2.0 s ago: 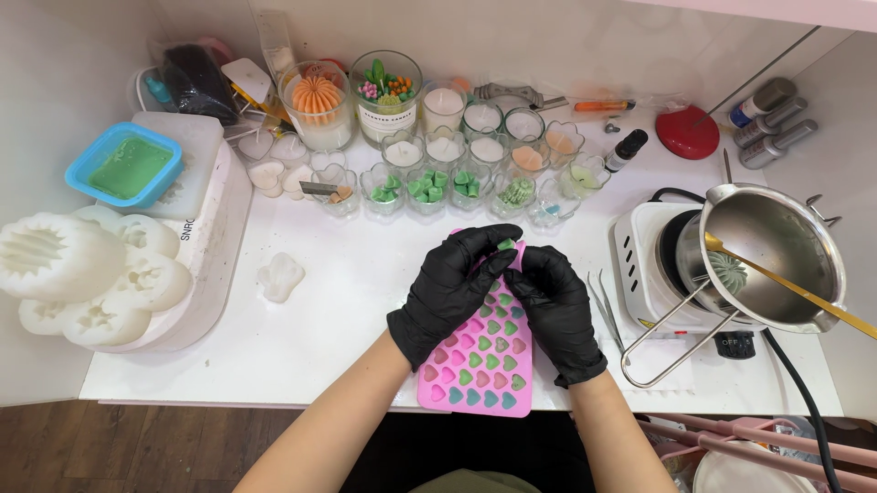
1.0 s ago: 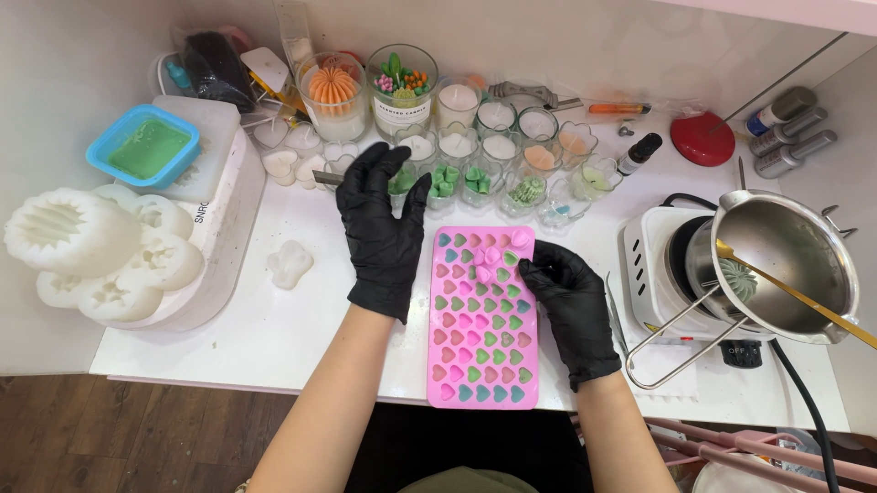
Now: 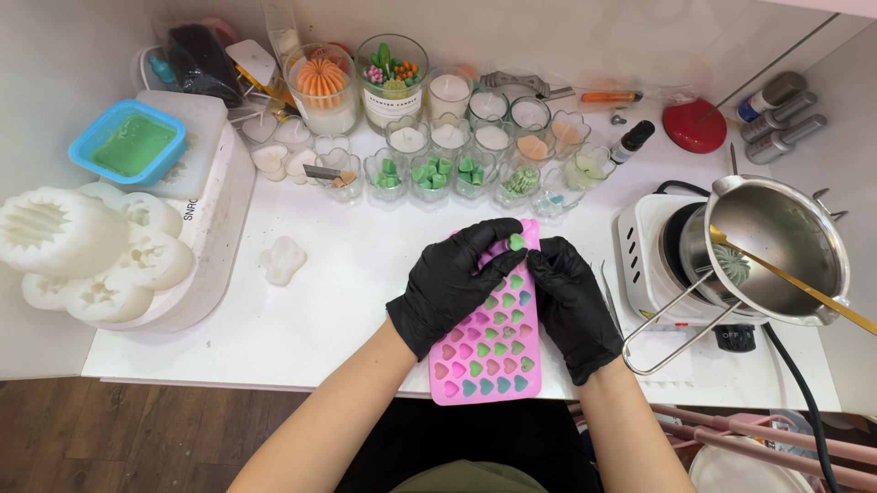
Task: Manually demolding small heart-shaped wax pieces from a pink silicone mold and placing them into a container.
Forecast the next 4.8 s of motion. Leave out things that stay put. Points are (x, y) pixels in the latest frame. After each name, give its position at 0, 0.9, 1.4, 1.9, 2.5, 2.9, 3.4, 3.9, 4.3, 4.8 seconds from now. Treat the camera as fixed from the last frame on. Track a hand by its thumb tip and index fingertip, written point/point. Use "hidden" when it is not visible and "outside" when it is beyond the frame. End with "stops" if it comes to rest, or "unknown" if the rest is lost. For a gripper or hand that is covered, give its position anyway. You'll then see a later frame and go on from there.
pink silicone heart mold: (486, 318) (487, 305) (492, 304) (490, 307) (492, 317) (492, 320) (487, 323) (485, 315) (475, 296) (484, 306)
left hand: (517, 259)/(515, 224) (431, 201)/(427, 178) (473, 236)/(453, 233) (465, 237)/(456, 227) (478, 249)/(466, 244) (481, 249)/(467, 241) (487, 260)/(455, 234) (483, 254)/(463, 217) (466, 240)/(439, 200) (505, 276)/(507, 233)
right hand: (537, 262)/(535, 252) (526, 251)/(534, 251) (545, 252)/(529, 230) (530, 249)/(530, 230) (542, 247)/(534, 234) (512, 266)/(523, 234) (503, 274)/(511, 233) (499, 271)/(503, 232) (515, 268)/(503, 254) (511, 274)/(506, 248)

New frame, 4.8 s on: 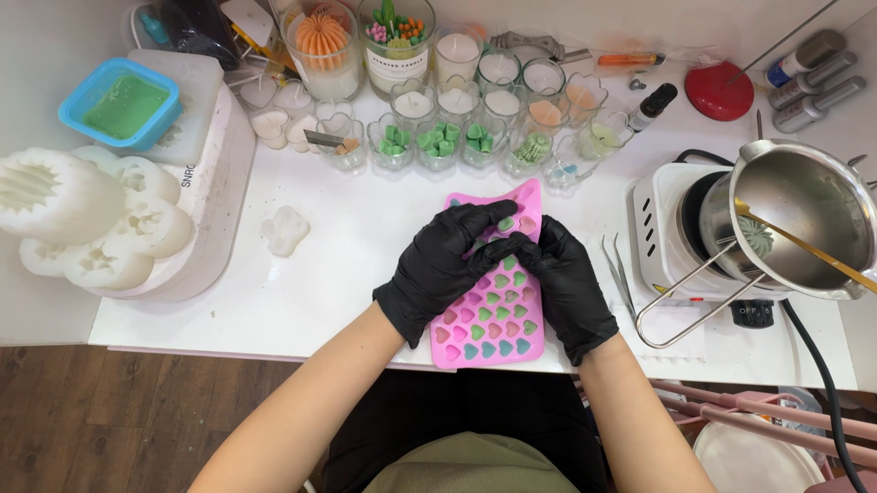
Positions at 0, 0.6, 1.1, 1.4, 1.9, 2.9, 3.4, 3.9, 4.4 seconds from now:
pink silicone heart mold: (489, 281) (487, 284) (484, 279) (475, 280) (478, 295) (484, 300) (482, 294) (478, 297) (471, 297)
pale green wax heart: (506, 225) (493, 208) (451, 180) (525, 113) hidden hidden hidden hidden hidden
left hand: (511, 249)/(514, 204) (487, 210)/(492, 201) (433, 172)/(464, 178) (525, 123)/(527, 108) (569, 169)/(584, 154) (574, 152)/(577, 148) (587, 194)/(572, 177) (589, 210)/(585, 183) (501, 169)/(486, 154)
right hand: (518, 248)/(514, 221) (514, 246)/(507, 216) (515, 247)/(504, 228) (503, 248)/(495, 231) (502, 253)/(496, 236) (508, 253)/(497, 234) (506, 259)/(501, 236) (507, 267)/(504, 236) (501, 264)/(492, 243)

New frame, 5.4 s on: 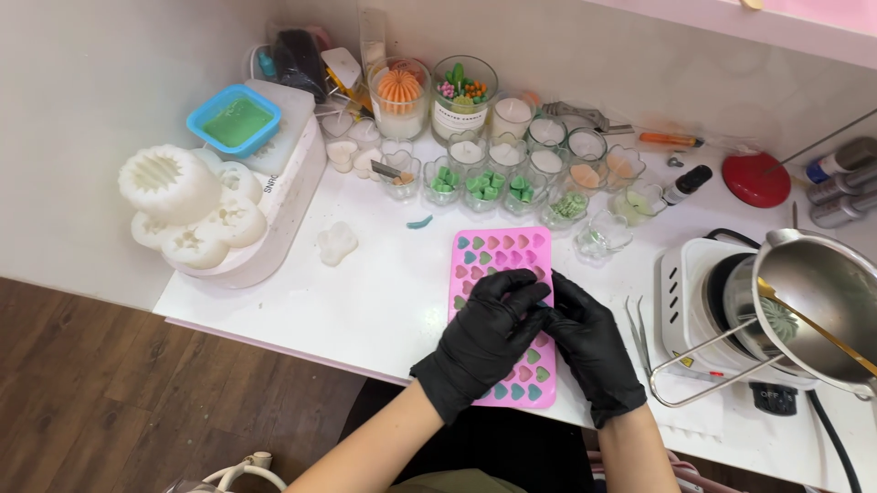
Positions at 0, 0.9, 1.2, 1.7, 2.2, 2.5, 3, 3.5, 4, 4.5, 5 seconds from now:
pink silicone heart mold: (502, 315) (508, 316) (507, 316) (501, 312) (503, 308) (505, 308) (510, 309) (519, 316) stops
teal wax heart: hidden (536, 303) (532, 298) (426, 226) (433, 227) stops
green wax heart: hidden hidden hidden hidden hidden hidden (534, 281) (533, 283) (476, 228) (479, 224) (488, 168)
left hand: (536, 321)/(543, 288) (544, 314)/(544, 280) (542, 311)/(539, 280) (437, 237)/(431, 209) (510, 304)/(513, 278) (510, 304)/(511, 276) (541, 297)/(539, 256) (537, 293)/(538, 259) (456, 221)/(498, 231) (480, 234)/(487, 211) (482, 181)/(494, 155)
right hand: (545, 315)/(550, 278) (549, 320)/(558, 271) (548, 318)/(558, 269) (541, 311)/(545, 269) (542, 295)/(543, 275) (534, 287)/(544, 258) (549, 301)/(551, 283) (546, 300)/(550, 279) (554, 296)/(556, 265) stops

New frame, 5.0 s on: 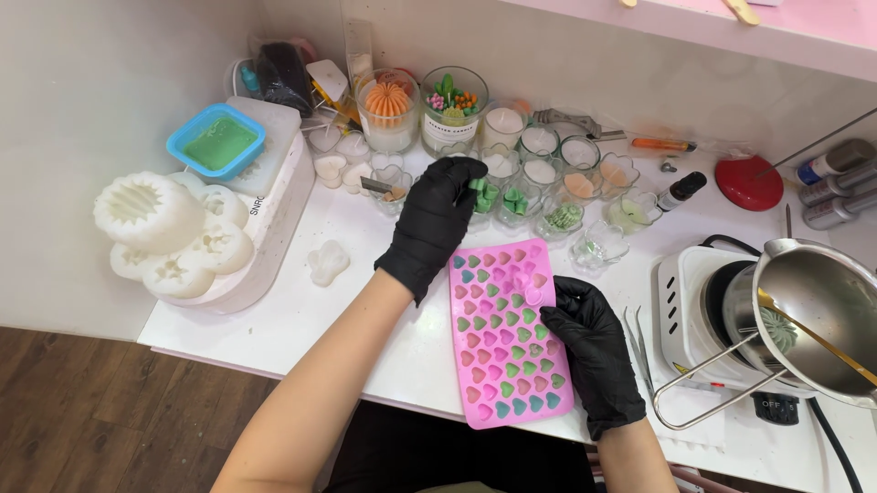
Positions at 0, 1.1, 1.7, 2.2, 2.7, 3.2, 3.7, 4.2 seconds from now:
green wax heart: (529, 315) (519, 327) (511, 311) (486, 291) (523, 274) (540, 215) hidden hidden
left hand: (471, 196)/(482, 170) (523, 347)/(517, 314) (523, 329)/(516, 295) (498, 308)/(502, 269) (540, 284)/(523, 271) (536, 205)/(555, 209) (452, 147)/(462, 144) (503, 321)/(501, 276)
right hand: (546, 317)/(547, 286) (539, 326)/(537, 315) (547, 317)/(544, 315) (554, 314)/(543, 309) (549, 315)/(544, 311) (554, 312)/(549, 307) (547, 312)/(544, 309) (545, 309)/(547, 299)

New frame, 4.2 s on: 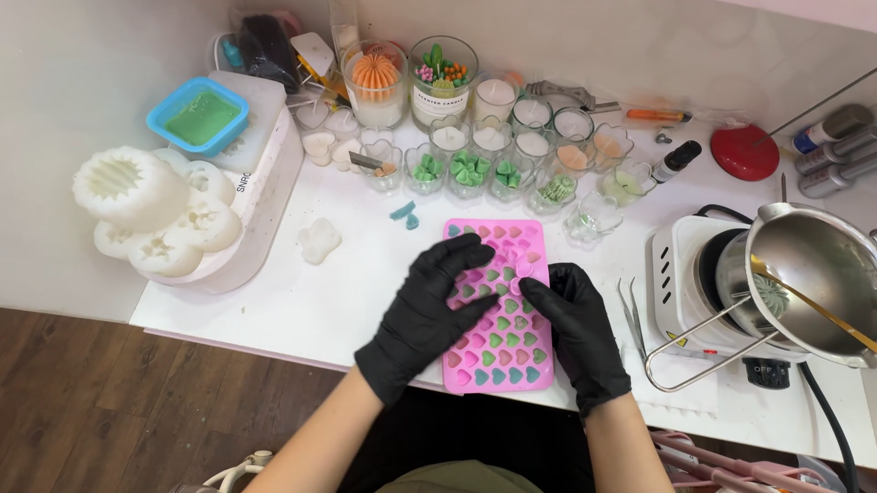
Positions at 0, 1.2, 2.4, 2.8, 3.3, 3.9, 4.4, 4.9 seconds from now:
pale green wax heart: hidden (511, 281) (510, 278) (512, 276) (521, 269) (615, 218) hidden hidden
left hand: (489, 298)/(485, 252) (492, 281)/(454, 208) (483, 269)/(474, 248) (489, 281)/(483, 247) (492, 285)/(494, 258) (477, 277)/(476, 250) stops
right hand: (532, 286)/(534, 276) (525, 281)/(550, 278) (543, 277)/(571, 233) (503, 301)/(527, 257) (525, 277)/(518, 259) (637, 235)/(620, 218) (623, 230)/(634, 199) (514, 282)/(533, 225)

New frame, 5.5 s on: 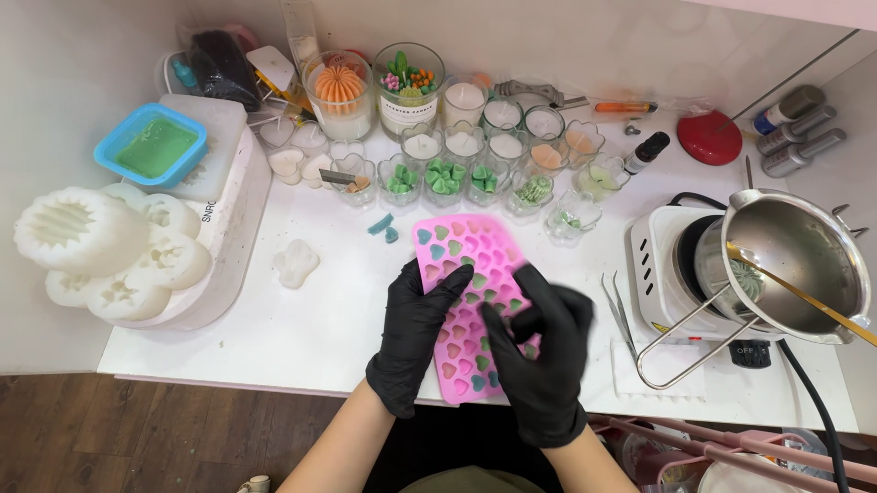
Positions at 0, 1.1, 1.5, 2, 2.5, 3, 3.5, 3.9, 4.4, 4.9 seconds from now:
pale green wax heart: hidden hidden hidden hidden hidden hidden hidden hidden (499, 302) (483, 292)
left hand: (465, 280)/(462, 260) (480, 289)/(469, 249) (468, 282)/(465, 253) (465, 281)/(460, 255) (469, 277)/(460, 251) (480, 289)/(472, 255) (470, 294)/(470, 254) (462, 295)/(467, 261) (474, 290)/(472, 267) (467, 286)/(470, 277)
right hand: (490, 308)/(523, 271) (555, 239)/(601, 181) (500, 295)/(509, 264) (483, 280)/(498, 248) (503, 286)/(520, 253) (504, 304)/(531, 265) (485, 310)/(496, 269) (479, 300)/(487, 260) (569, 219)/(597, 174) (479, 314)/(493, 268)

